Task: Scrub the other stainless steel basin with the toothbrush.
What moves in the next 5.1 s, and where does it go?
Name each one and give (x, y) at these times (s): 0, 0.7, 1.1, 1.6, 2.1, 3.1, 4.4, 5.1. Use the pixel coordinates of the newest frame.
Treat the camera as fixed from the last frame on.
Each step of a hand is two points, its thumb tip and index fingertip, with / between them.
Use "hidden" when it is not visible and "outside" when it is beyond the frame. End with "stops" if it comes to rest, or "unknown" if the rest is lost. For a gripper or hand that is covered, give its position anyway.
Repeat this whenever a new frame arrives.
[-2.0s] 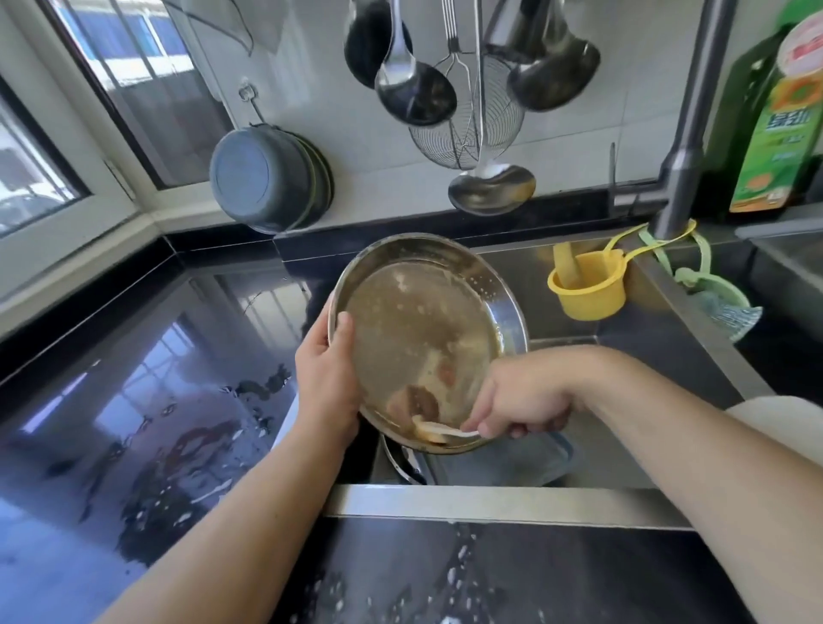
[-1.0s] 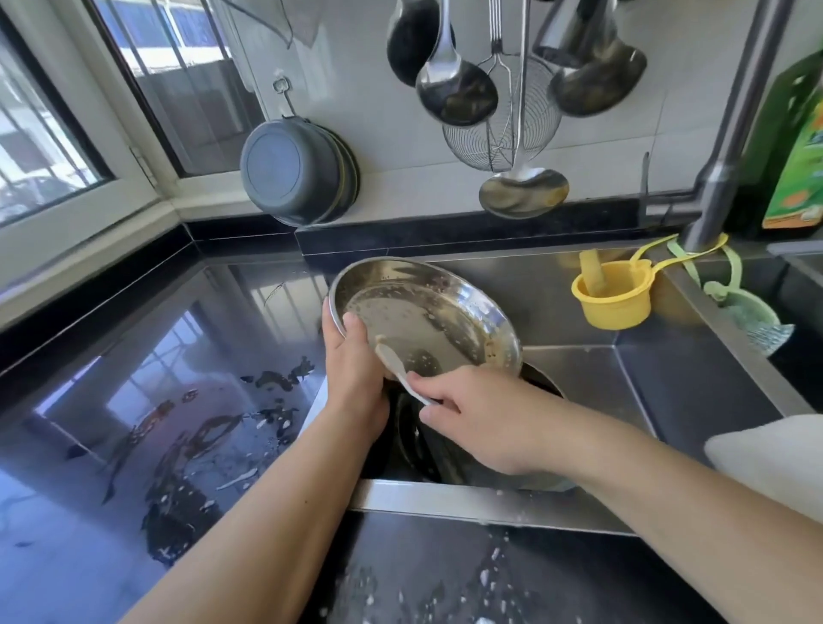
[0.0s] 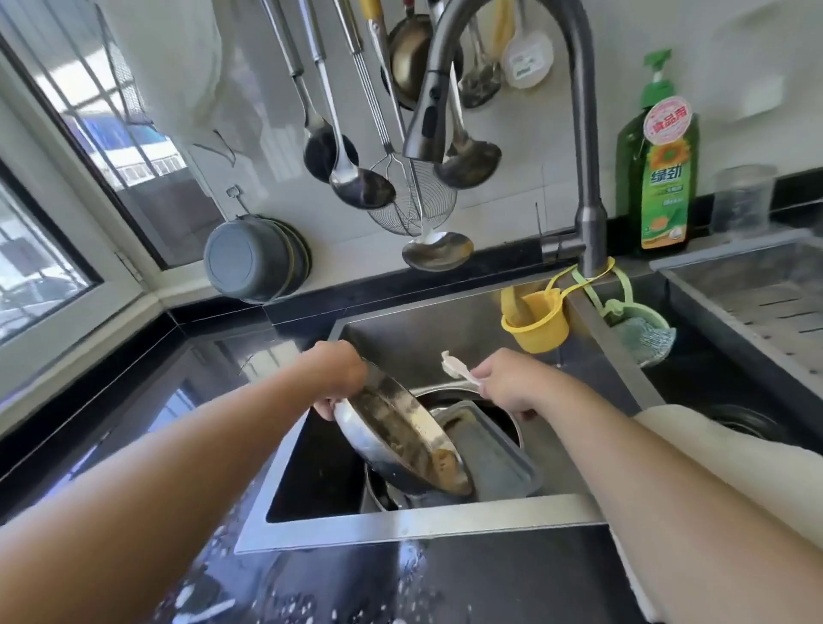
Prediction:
round stainless steel basin: (404, 430) (425, 442) (408, 394) (419, 387) (397, 386) (389, 397) (386, 397) (397, 405)
white toothbrush: (463, 372) (459, 367) (474, 292) (443, 321) (395, 350) (398, 359) (382, 397) (417, 438)
left hand: (349, 377)/(342, 395) (360, 404)/(367, 399) (376, 335)/(374, 361) (398, 381)/(411, 373) (390, 401)/(399, 370) (380, 418)/(396, 387) (370, 389)/(382, 384) (352, 379)/(376, 378)
right hand: (501, 383)/(478, 379) (487, 383)/(467, 375) (493, 315)/(479, 286) (468, 333)/(437, 304) (418, 359)/(387, 340) (425, 370)/(393, 350) (401, 406)/(365, 392) (443, 430)/(404, 433)

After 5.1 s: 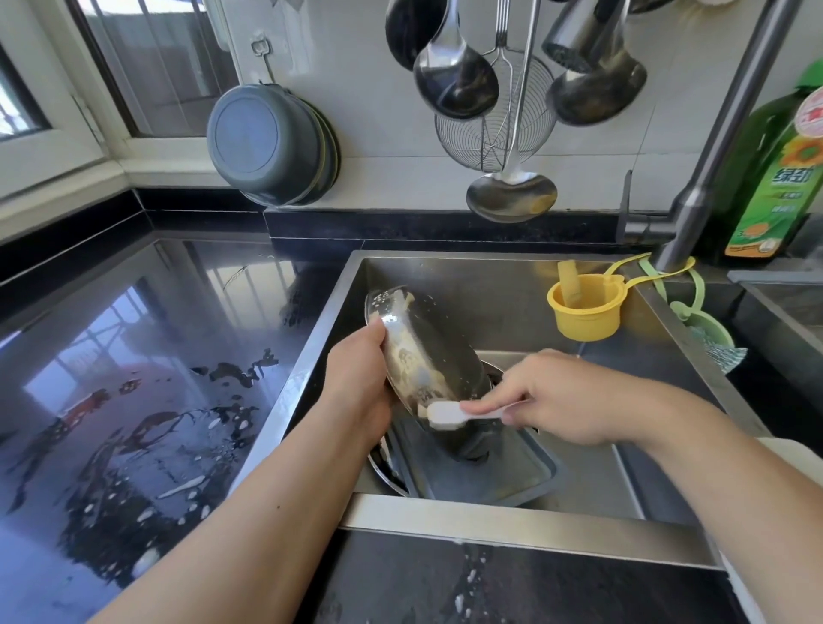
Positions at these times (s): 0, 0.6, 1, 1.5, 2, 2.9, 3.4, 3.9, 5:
round stainless steel basin: (431, 367) (458, 392) (456, 374) (444, 363) (448, 355) (431, 376) (450, 358) (432, 360) (425, 354)
white toothbrush: (463, 413) (448, 328) (445, 342) (486, 374) (503, 363) (476, 372) (471, 353) (469, 395) (490, 401)
left hand: (383, 325)/(409, 330) (396, 318)/(428, 331) (400, 339)/(416, 334) (381, 347)/(393, 342) (382, 340)/(398, 335) (381, 335)/(398, 331) (400, 323)/(411, 318) (405, 328)/(427, 331) (405, 328)/(420, 330)
right hand: (493, 410)/(451, 405) (479, 345)/(444, 317) (477, 349)/(436, 330) (513, 377)/(472, 365) (537, 371)/(497, 352) (508, 376)/(467, 359) (499, 367)/(467, 335) (490, 385)/(539, 403) (509, 385)/(557, 402)

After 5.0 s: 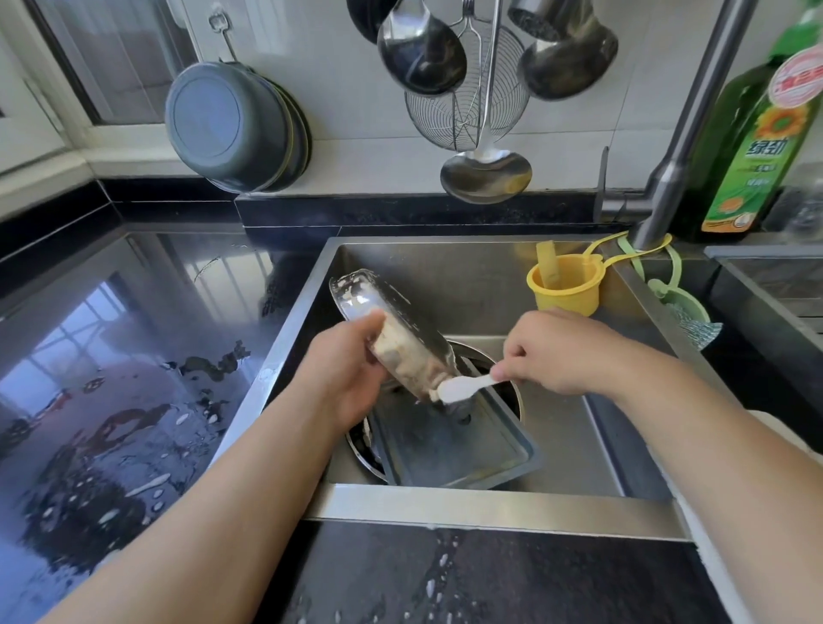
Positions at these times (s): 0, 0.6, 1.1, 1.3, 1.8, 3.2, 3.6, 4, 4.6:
round stainless steel basin: (401, 340) (404, 345) (404, 344) (404, 333) (406, 329) (412, 330) (445, 328) (431, 335) (424, 321)
white toothbrush: (468, 385) (444, 354) (438, 348) (445, 373) (433, 337) (429, 330) (453, 283) (440, 297) (429, 381)
left hand: (380, 314)/(396, 316) (367, 296)/(389, 309) (375, 312)/(388, 311) (383, 311)/(395, 307) (381, 302)/(399, 303) (381, 297)/(411, 302) (440, 330)/(455, 329) (405, 334)/(429, 290) (411, 302)/(427, 328)
right hand: (487, 368)/(534, 383) (461, 347)/(510, 363) (455, 341)/(495, 361) (461, 357)/(501, 372) (454, 330)/(493, 356) (449, 322)/(481, 350) (473, 287)/(493, 323) (460, 299)/(482, 337) (442, 367)/(481, 383)

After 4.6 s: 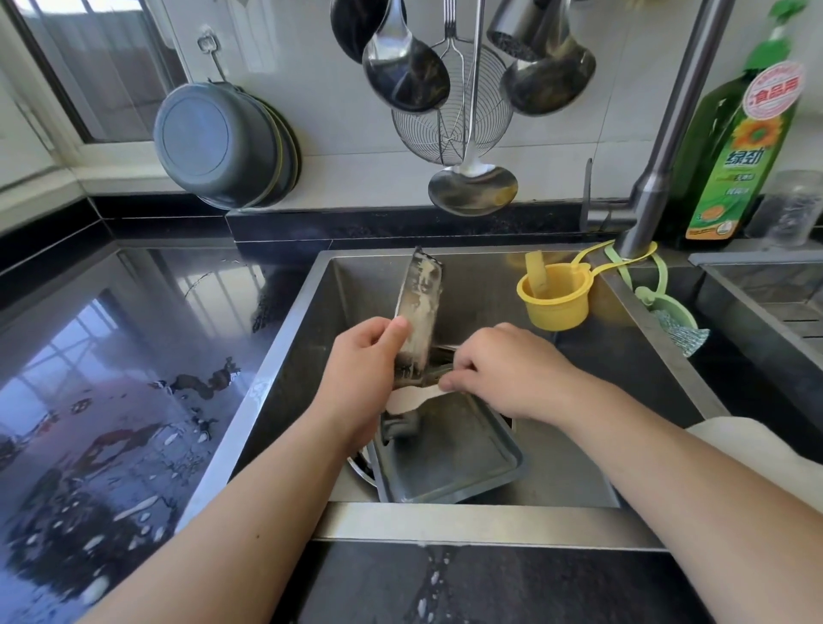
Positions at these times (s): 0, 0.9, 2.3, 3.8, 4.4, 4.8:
round stainless steel basin: (414, 335) (392, 347) (392, 336) (401, 339) (400, 345) (388, 340)
white toothbrush: (419, 395) (419, 336) (444, 357) (444, 377) (443, 357) (439, 372)
left hand: (400, 316)/(417, 342) (370, 319)/(375, 317) (370, 327)/(395, 324) (360, 300)/(397, 313) (367, 324)/(385, 317) (367, 321)/(394, 326)
right hand: (432, 380)/(471, 396) (442, 331)/(474, 362) (465, 350)/(492, 378) (462, 364)/(493, 390) (466, 351)/(491, 378) (457, 362)/(487, 382)

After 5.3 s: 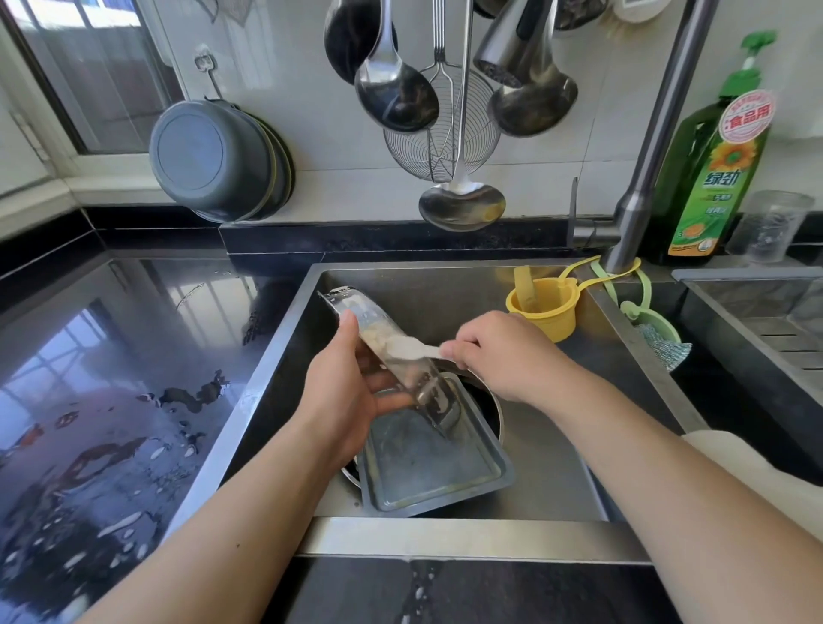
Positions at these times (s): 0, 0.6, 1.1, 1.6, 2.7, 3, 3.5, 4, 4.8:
round stainless steel basin: (395, 356) (392, 351) (386, 351) (372, 348) (383, 363) (404, 370) (412, 359) (397, 351) (380, 349)
white toothbrush: (419, 350) (415, 359) (414, 352) (443, 403) (428, 392) (412, 357) (434, 313) (418, 353) (436, 396)
left hand: (346, 312)/(394, 333) (350, 305)/(397, 328) (377, 331)/(401, 348) (356, 330)/(372, 328) (352, 336)/(376, 336) (378, 342)/(405, 346) (385, 321)/(425, 346) (378, 329)/(411, 339) (360, 325)/(382, 328)
right hand: (439, 343)/(471, 374) (436, 361)/(457, 397) (432, 343)/(466, 373) (458, 387)/(488, 407) (450, 383)/(481, 407) (432, 350)/(465, 377) (455, 313)/(475, 346) (439, 347)/(468, 381) (455, 380)/(488, 400)

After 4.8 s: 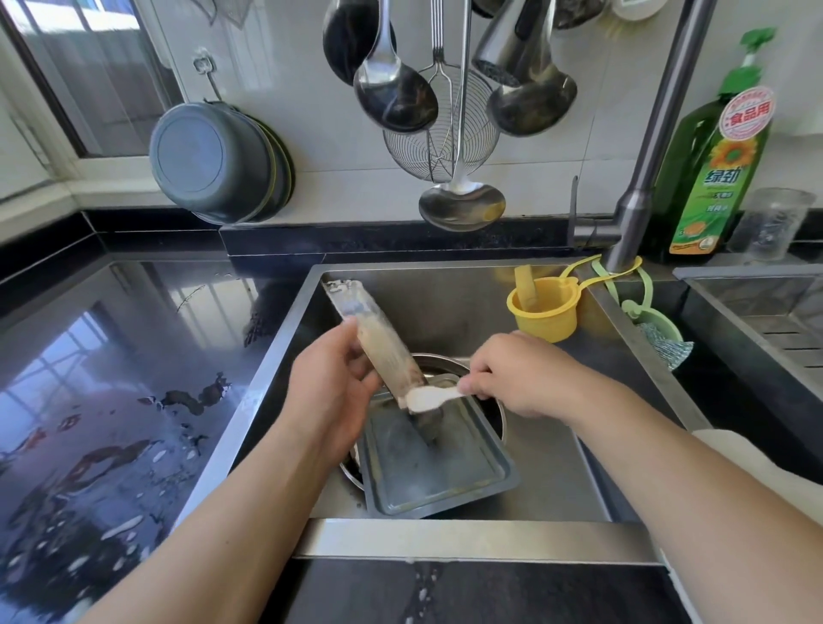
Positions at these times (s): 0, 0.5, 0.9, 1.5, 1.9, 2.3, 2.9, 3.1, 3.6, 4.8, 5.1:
round stainless steel basin: (381, 350) (388, 361) (388, 359) (384, 362) (392, 366) (395, 357) (402, 364) (393, 362) (386, 351) (368, 357) (389, 369)
white toothbrush: (437, 396) (419, 363) (414, 360) (426, 388) (415, 361) (421, 357) (426, 327) (424, 375) (434, 406) (434, 417) (408, 367)
left hand: (361, 326)/(382, 328) (369, 329)/(392, 334) (366, 326)/(388, 333) (358, 334)/(371, 334) (371, 336)/(392, 341) (377, 326)/(401, 333) (380, 316)/(411, 337) (370, 322)/(397, 337) (379, 338)/(393, 337) (343, 322)/(360, 319) (368, 335)/(382, 336)
right hand: (456, 381)/(489, 400) (436, 354)/(466, 378) (433, 353)/(476, 376) (444, 376)/(481, 397) (430, 352)/(466, 378) (438, 350)/(470, 374) (444, 324)/(463, 355) (442, 364)/(473, 389) (450, 390)/(489, 403) (448, 398)/(489, 408) (423, 357)/(451, 380)

